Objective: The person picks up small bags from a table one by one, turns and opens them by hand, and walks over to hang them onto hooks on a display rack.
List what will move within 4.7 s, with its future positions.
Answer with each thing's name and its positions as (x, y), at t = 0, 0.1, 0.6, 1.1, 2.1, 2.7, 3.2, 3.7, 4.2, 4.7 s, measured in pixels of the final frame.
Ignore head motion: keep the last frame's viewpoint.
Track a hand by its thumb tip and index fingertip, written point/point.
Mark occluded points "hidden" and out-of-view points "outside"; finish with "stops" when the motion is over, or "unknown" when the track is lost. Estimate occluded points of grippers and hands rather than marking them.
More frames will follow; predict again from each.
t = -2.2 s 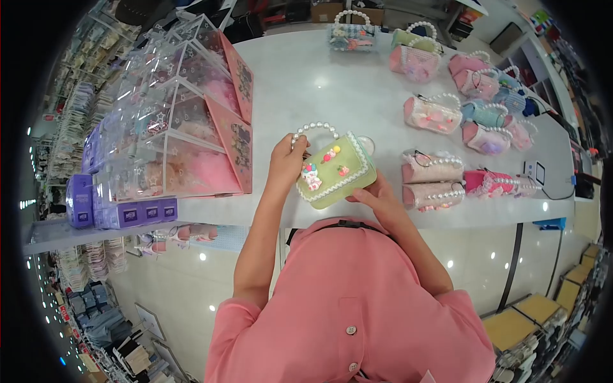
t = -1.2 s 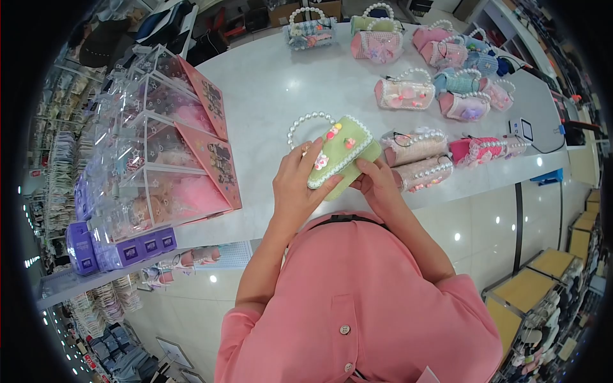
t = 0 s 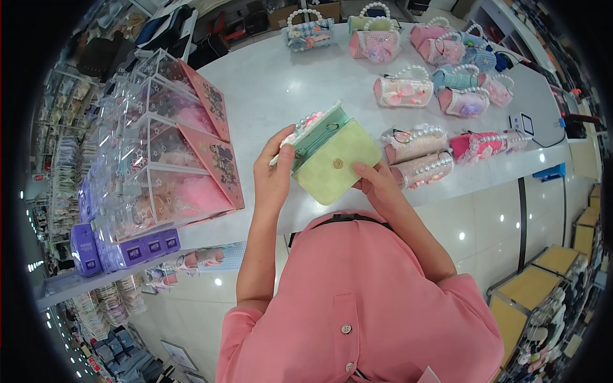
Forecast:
light green bag with pearl handle: (332, 158) (333, 158) (340, 157) (347, 159) (350, 153) (367, 155) (366, 183) (344, 194) (322, 190) (319, 191)
left hand: (290, 142)/(292, 129) (296, 145)/(294, 129) (318, 166)/(315, 138) (311, 162)/(317, 144) (337, 182)/(330, 143) (358, 202)/(359, 165) (335, 178)/(309, 136) (313, 161)/(321, 167) (289, 166)/(294, 177) (298, 170)/(290, 174)
right hand: (358, 163)/(348, 149) (357, 163)/(348, 149) (356, 162)/(351, 147) (358, 162)/(348, 143) (372, 157)/(355, 141) (393, 142)/(366, 134) (374, 153)/(336, 162) (349, 180)/(330, 180) (345, 173)/(342, 161) (338, 189)/(344, 162)

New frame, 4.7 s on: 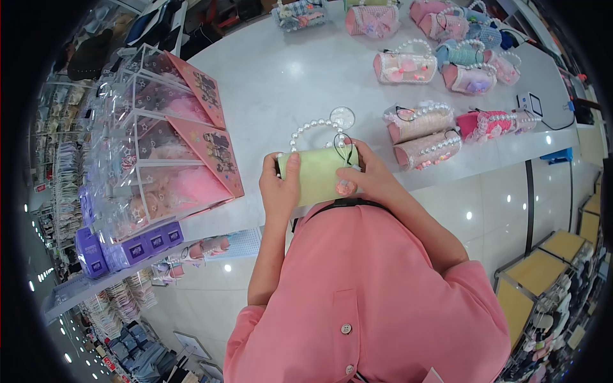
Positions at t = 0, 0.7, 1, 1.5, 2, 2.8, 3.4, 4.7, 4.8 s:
light green bag with pearl handle: (318, 175) (314, 175) (316, 177) (316, 181) (321, 183) (325, 189) stops
left hand: (294, 154)/(287, 159) (291, 154)/(282, 157) (294, 159)/(281, 158) (286, 159)/(281, 158) (284, 159)/(289, 159) (289, 171)/(295, 159) (291, 175)/(296, 165) (282, 166)/(289, 161) (282, 167)/(288, 161)
right hand: (338, 172)/(344, 143) (344, 174)/(347, 141) (357, 165)/(350, 150) (362, 153)/(354, 143) (347, 162)/(344, 155) (350, 155)/(348, 161) (353, 157)/(351, 161) (364, 165)/(361, 152) (366, 164)/(363, 152)

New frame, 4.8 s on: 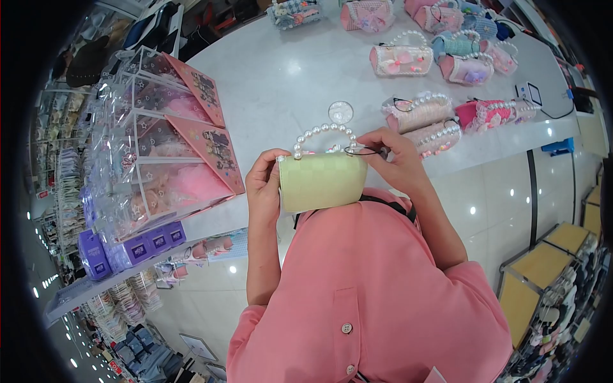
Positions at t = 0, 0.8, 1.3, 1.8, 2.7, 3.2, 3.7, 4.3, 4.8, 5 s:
light green bag with pearl handle: (323, 182) (315, 177) (311, 155) (319, 146) (326, 170) (329, 180) (348, 190) (353, 192) (360, 185) (359, 182)
left hand: (280, 160)/(287, 154) (271, 165)/(275, 158) (301, 192)/(314, 187) (345, 197)/(349, 185) (296, 161)/(289, 146) (301, 173)/(291, 156) (316, 181)/(304, 152) (325, 181)/(325, 165) (343, 192)/(348, 170) (346, 189)/(348, 166)
right hand: (364, 154)/(362, 142) (368, 172)/(367, 155) (354, 183)/(336, 149) (359, 158)/(346, 137) (359, 157)/(346, 145) (361, 165)/(349, 156) (379, 182)/(367, 172) (384, 183)/(373, 174) (387, 168)/(379, 163) (386, 164)/(379, 161)

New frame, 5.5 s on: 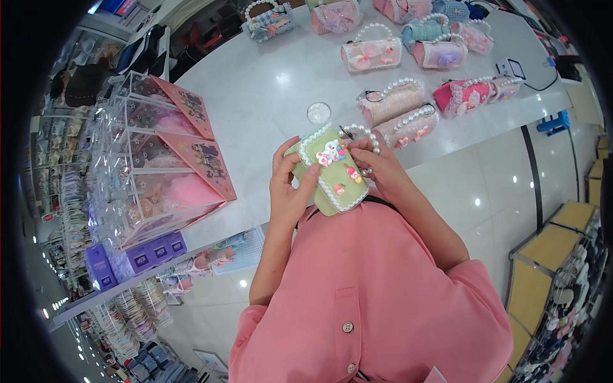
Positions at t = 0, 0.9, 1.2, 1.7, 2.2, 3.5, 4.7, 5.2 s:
light green bag with pearl handle: (328, 169) (320, 208) (314, 236) (318, 346) (293, 357) (197, 336) (157, 292) (159, 283)
left hand: (316, 168)/(313, 154) (295, 211)/(285, 194) (292, 247)/(272, 229) (310, 367)/(303, 351) (292, 372)/(287, 358) (186, 344)/(182, 342) (147, 298)/(146, 295) (147, 288)/(146, 286)
right hand: (355, 151)/(351, 150) (344, 200)/(331, 194) (337, 234)/(328, 228) (318, 363)/(314, 356) (293, 376)/(292, 370) (196, 347)/(192, 341) (192, 339)/(193, 333) (189, 337)/(191, 331)

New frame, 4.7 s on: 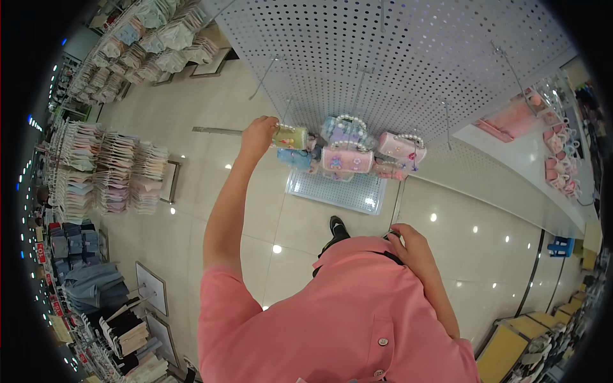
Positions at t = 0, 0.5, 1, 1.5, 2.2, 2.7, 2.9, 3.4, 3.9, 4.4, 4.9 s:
light green bag with pearl handle: (290, 137) (296, 130) (297, 123) (299, 122) (299, 121) (293, 120) (293, 120) (293, 120) (293, 120) hidden hidden
left hand: (275, 127)/(276, 123) (279, 116)/(278, 114) (278, 111)/(274, 102) (278, 110)/(278, 104) (283, 107)/(282, 101) (271, 136)/(262, 125) (283, 185)/(275, 177) (348, 269)/(344, 269) (439, 225)/(434, 222) (550, 167)/(549, 164) (537, 79)/(536, 70)
right hand: (393, 237)/(395, 228) (389, 232)/(392, 224) (389, 234)/(392, 226) (387, 233)/(390, 226) (389, 233)/(391, 225) (391, 235)/(394, 227) (396, 236)/(398, 228) (454, 254)/(451, 246) (499, 262)/(497, 257) (535, 218)/(533, 217) (554, 187)/(551, 187)

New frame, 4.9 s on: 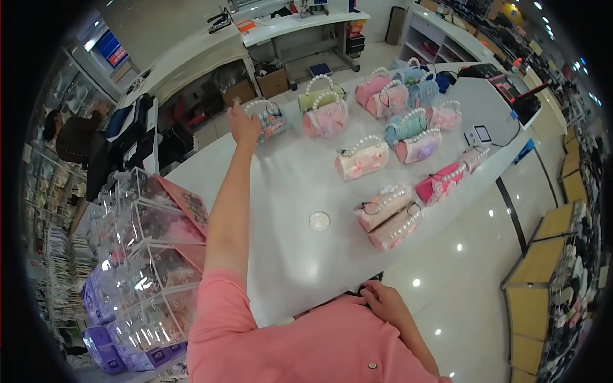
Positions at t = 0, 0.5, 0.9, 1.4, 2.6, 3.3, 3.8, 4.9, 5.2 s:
blue houndstooth bag with pearl handle: (267, 123) (265, 135) (296, 245) (313, 294) (325, 283) (349, 272) (354, 278) (324, 276) (325, 277)
left hand: (251, 113)/(237, 102) (249, 135)/(246, 136) (266, 199)/(273, 208) (241, 266)/(268, 265) (311, 269)/(309, 250) (313, 267)/(313, 253) (320, 282)/(323, 256) (319, 296)/(288, 268) (316, 288)/(294, 269)
right hand: (365, 292)/(367, 283) (366, 258)/(361, 251) (374, 247)/(366, 243) (344, 284)/(323, 265) (344, 257)/(323, 259) (348, 239)/(325, 256) (329, 259)/(318, 270) (332, 271)/(326, 252) (331, 275)/(325, 254)

